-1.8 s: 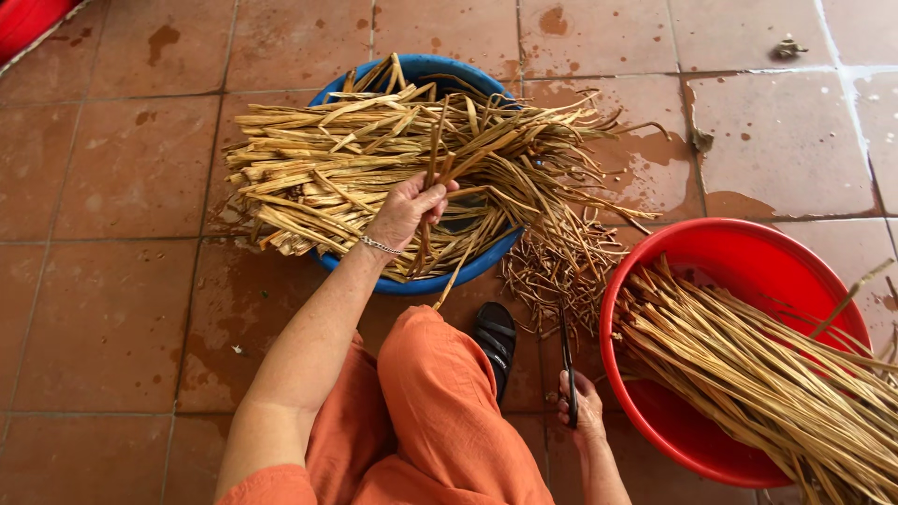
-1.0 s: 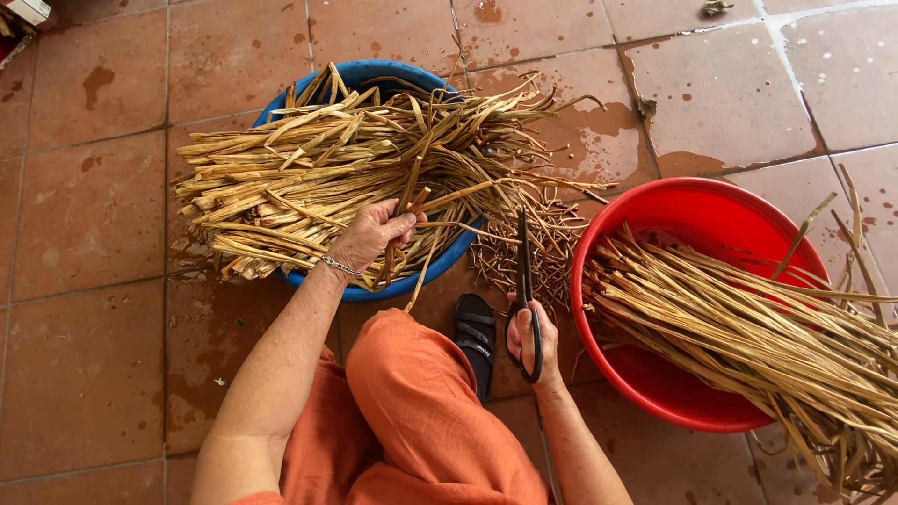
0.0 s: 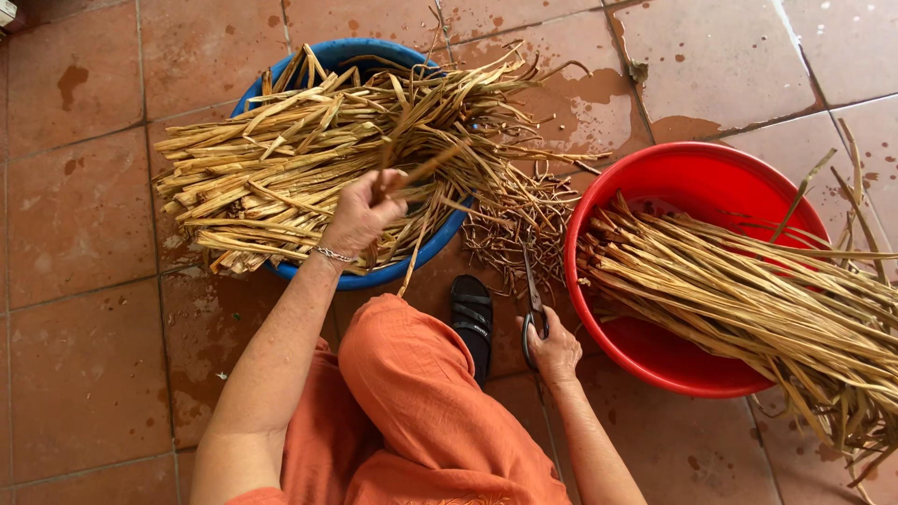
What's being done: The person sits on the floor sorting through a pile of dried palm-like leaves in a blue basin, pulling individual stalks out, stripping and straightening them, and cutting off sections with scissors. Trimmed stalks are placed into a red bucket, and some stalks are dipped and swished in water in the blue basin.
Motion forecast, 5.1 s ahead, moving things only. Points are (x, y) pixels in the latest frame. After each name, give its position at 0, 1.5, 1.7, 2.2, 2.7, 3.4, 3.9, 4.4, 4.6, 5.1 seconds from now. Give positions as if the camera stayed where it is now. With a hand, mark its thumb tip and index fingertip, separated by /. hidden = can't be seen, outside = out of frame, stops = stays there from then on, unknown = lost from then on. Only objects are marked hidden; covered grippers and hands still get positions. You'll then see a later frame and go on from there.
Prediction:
black scissors: (535, 304) (550, 365) (550, 365) (550, 365) hidden hidden hidden hidden hidden hidden
small bundle of dried stalks: (389, 182) (844, 346) (843, 384) (803, 348) hidden hidden hidden hidden hidden hidden
bunch of long dried stalks with curled tips: hidden hidden hidden hidden hidden (481, 217) (510, 173) (503, 153) (507, 138) (502, 146)
left hand: (402, 201)/(404, 185) (392, 266)/(388, 216) (378, 261)/(371, 221) (376, 243)/(373, 223) (382, 202)/(385, 206) (460, 220)/(463, 200) (499, 200)/(499, 200) (463, 185)/(463, 201) (432, 195)/(431, 211) (395, 218)/(394, 228)
right hand: (520, 318)/(543, 301) outside outside outside (670, 266)/(665, 288) (492, 218)/(489, 219) (508, 180)/(499, 180) (543, 96)/(539, 99) (582, 56)/(576, 54) unknown

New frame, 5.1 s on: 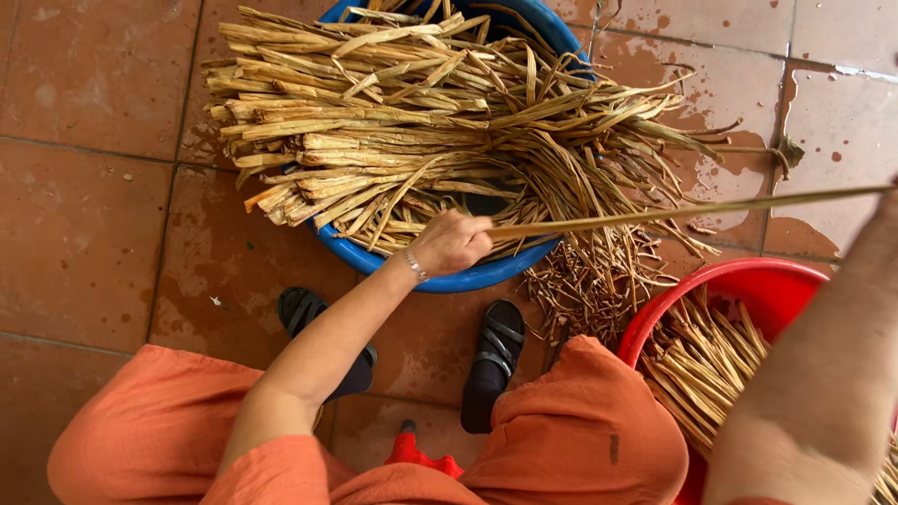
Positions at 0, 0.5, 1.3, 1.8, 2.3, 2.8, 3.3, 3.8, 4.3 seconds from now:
bunch of long dried stalks with curled tips: (681, 212) (624, 208) (562, 191) (486, 195) (412, 209) (410, 165) (559, 179) (569, 202) (616, 245)
left hand: (487, 235)/(479, 245) (421, 238)/(419, 245) (433, 182)/(431, 182) (415, 188)/(429, 190) (221, 279)/(234, 284) (225, 245)/(237, 228) (460, 219)/(462, 187) (517, 224)/(520, 240) (501, 268)/(500, 275)

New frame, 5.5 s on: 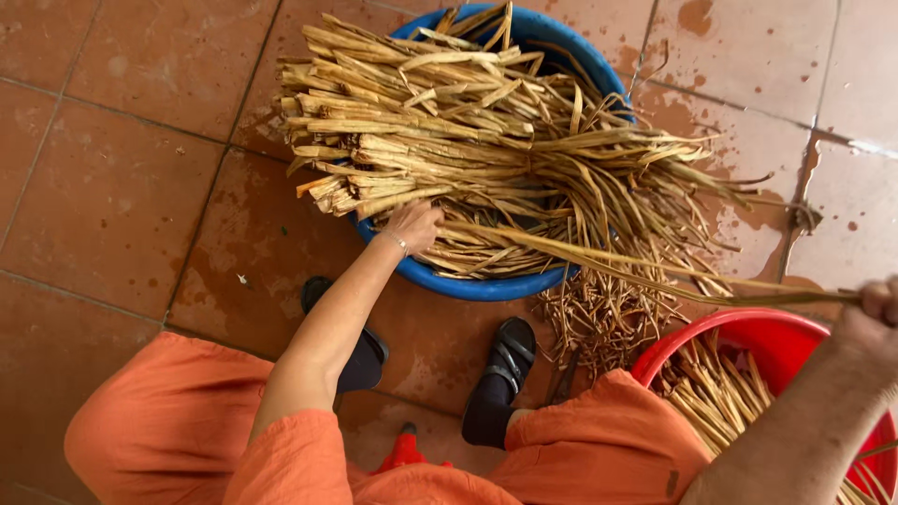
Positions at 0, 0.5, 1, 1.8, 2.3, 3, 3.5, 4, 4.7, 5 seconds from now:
bunch of long dried stalks with curled tips: (645, 271) (677, 240) (599, 189) (617, 236) (645, 198) (646, 230) (664, 266) (654, 295) stops
left hand: (435, 226)/(442, 220) (481, 154)/(488, 143) (518, 208)/(528, 197) (524, 257)/(528, 248) (582, 240)/(589, 197) (577, 244)/(566, 258) (543, 274)/(530, 284) (474, 284)/(461, 288) (444, 267)/(454, 275) (443, 263)/(454, 263)
right hand: outside (740, 179)/(706, 179) (667, 188)/(628, 187) (682, 183)/(683, 186) (670, 169)/(655, 169) (735, 196)/(723, 193) (818, 242)/(803, 237) outside outside outside

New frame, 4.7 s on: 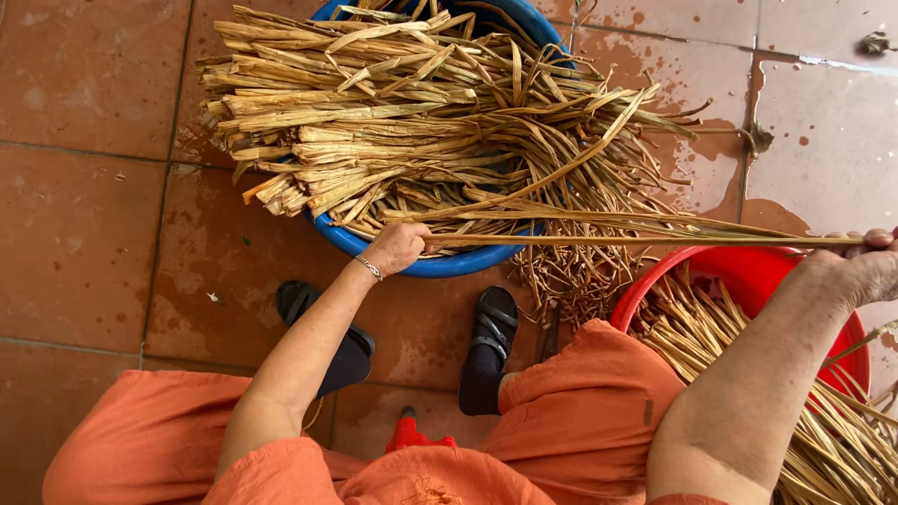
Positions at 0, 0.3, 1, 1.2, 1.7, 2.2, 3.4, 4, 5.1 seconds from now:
bunch of long dried stalks with curled tips: (631, 234) (634, 232) (661, 225) (668, 218) (618, 190) (636, 167) (638, 203) (635, 227) (611, 209)
left hand: (418, 238)/(430, 245) (417, 234)/(429, 232) (404, 219)/(421, 204) (535, 189)/(534, 163) (557, 207)/(566, 201) (615, 160)/(626, 150) (517, 234)/(500, 241) (473, 258)/(462, 270) (453, 188)/(451, 179)
right hand: outside outside (857, 179)/(835, 176) (827, 166)/(801, 164) (692, 131)/(655, 131) (658, 117)/(653, 111) (783, 140)/(775, 140) (826, 186)/(817, 187) (824, 160)/(817, 159)

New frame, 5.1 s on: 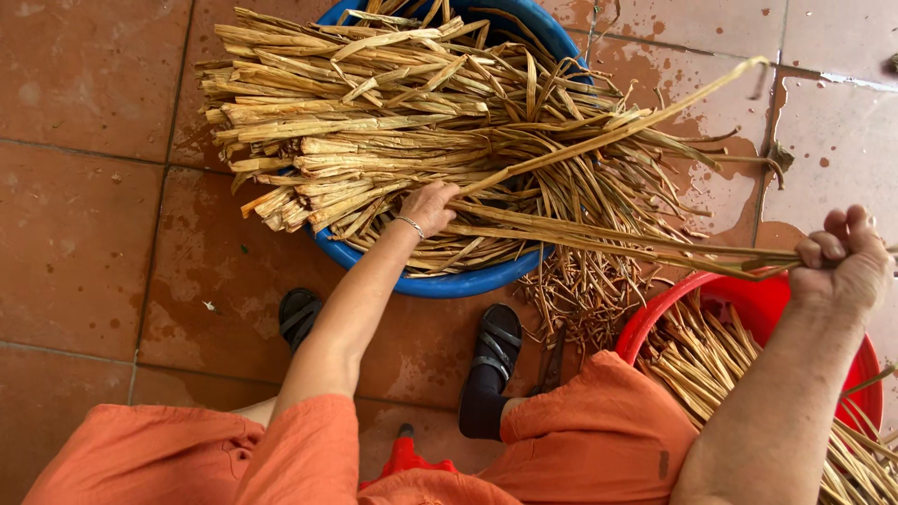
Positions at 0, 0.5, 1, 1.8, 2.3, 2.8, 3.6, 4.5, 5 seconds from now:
bunch of long dried stalks with curled tips: (631, 244) (644, 237) (638, 229) (496, 141) (508, 133) (478, 150) (447, 179) (434, 166) (454, 173)
left hand: (462, 211)/(461, 202) (495, 190)/(485, 196) (477, 190)/(479, 190) (441, 190)/(428, 198) (435, 195)/(438, 198) (422, 204)/(409, 229) (424, 223)/(443, 222) (437, 213)/(449, 209) (426, 244)/(426, 257)
right hand: (868, 205)/(861, 205) (885, 234)/(878, 230) (886, 246)/(877, 235) (574, 179)/(600, 187) (445, 186)/(449, 137) (516, 118)/(519, 117) (434, 211)/(420, 211) (453, 195)/(434, 194) (420, 211)/(405, 223)

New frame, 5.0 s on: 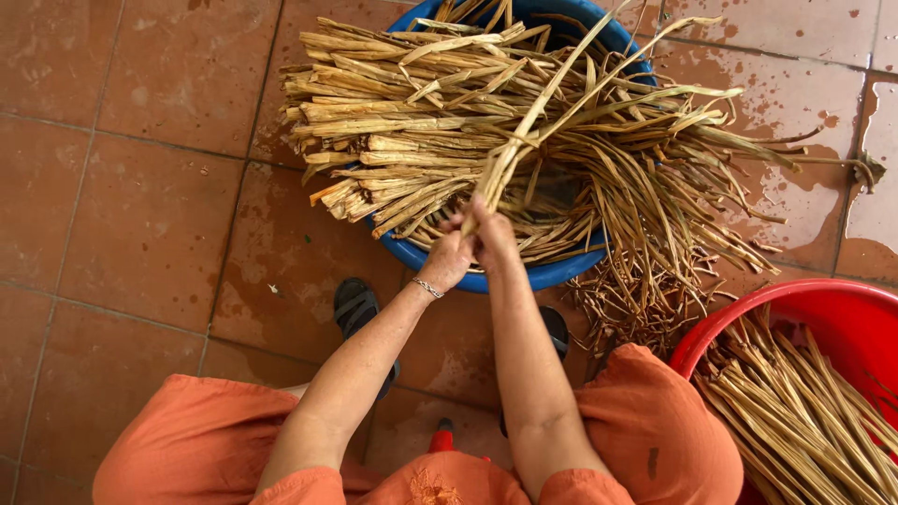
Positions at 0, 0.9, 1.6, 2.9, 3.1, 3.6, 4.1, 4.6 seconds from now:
bunch of long dried stalks with curled tips: (512, 154) (462, 183) (512, 175) (438, 188) (417, 179) (389, 152) (511, 154) (554, 196)
left hand: (479, 226)/(478, 241) (233, 252)/(234, 269) (466, 210)/(484, 177) (400, 184)/(392, 196) (381, 231)/(368, 228) (170, 235)/(181, 231) (259, 191)/(252, 151) (575, 201)/(556, 208)
right hand: (476, 191)/(461, 203) (639, 125)/(635, 126) (528, 180)/(512, 143) (432, 168)/(395, 188) (407, 159)/(393, 167) (506, 87)/(491, 97) (603, 76)/(583, 96) (514, 221)/(534, 204)

